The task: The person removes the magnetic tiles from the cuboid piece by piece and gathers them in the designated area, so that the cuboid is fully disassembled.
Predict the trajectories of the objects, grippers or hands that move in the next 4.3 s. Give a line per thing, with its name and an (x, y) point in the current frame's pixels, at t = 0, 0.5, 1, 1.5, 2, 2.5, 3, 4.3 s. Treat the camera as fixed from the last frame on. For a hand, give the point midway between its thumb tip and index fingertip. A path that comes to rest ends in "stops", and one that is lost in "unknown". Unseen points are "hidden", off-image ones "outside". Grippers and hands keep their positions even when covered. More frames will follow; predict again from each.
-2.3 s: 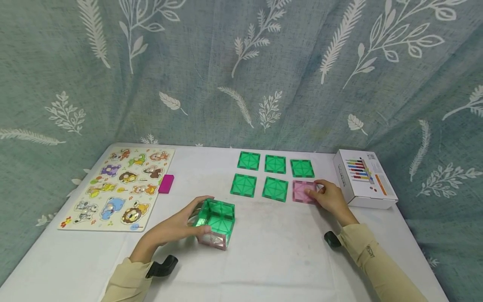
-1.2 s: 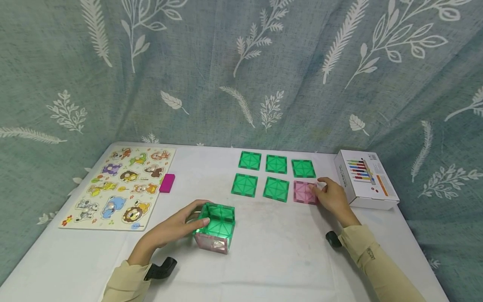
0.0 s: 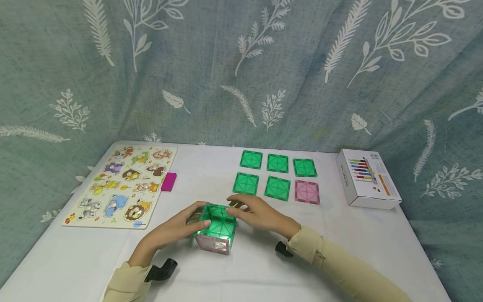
green square magnetic tile: (221, 213) (220, 213) (220, 213) (220, 213) (223, 209) (227, 207) (235, 206) (236, 213)
right hand: (219, 203) (206, 217) (208, 218) (208, 217) (209, 216) (213, 209) (221, 203) (227, 208)

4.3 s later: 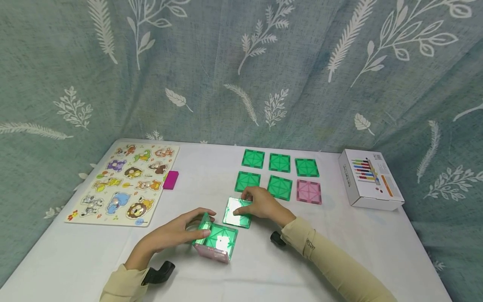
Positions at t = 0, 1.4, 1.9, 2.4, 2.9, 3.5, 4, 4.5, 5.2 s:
pink square magnetic tile: (212, 253) (212, 253) (212, 253) (212, 253) (210, 257) (206, 257) (205, 259) (202, 273) (221, 270)
right hand: (229, 206) (229, 200) (208, 220) (193, 255) (193, 258) (196, 259) (196, 260) (191, 271) (210, 271)

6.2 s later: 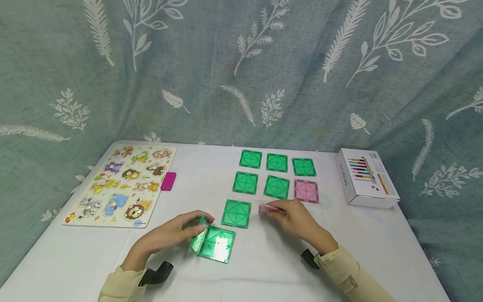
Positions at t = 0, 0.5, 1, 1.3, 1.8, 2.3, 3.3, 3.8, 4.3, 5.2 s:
green square magnetic tile: (199, 236) (199, 236) (200, 236) (200, 236) (200, 236) (195, 235) (199, 240) (213, 243) (222, 246) (232, 249)
green square magnetic tile: (217, 244) (217, 244) (217, 244) (217, 244) (217, 244) (217, 244) (225, 246) (241, 249) (274, 245) (310, 220)
left hand: (201, 223) (201, 223) (201, 224) (201, 224) (201, 224) (200, 225) (195, 244) (209, 243) (219, 246) (229, 250)
right hand: (258, 212) (260, 206) (260, 217) (262, 220) (262, 220) (228, 232) (214, 247) (229, 248) (260, 245) (299, 222)

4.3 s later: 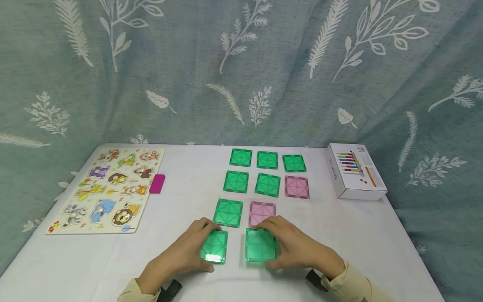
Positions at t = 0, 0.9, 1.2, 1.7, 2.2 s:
green square magnetic tile: (214, 247) (224, 250) stops
green square magnetic tile: (260, 245) (299, 216) stops
left hand: (211, 247) (221, 250) (221, 250) (221, 250) (225, 249)
right hand: (252, 243) (290, 218) stops

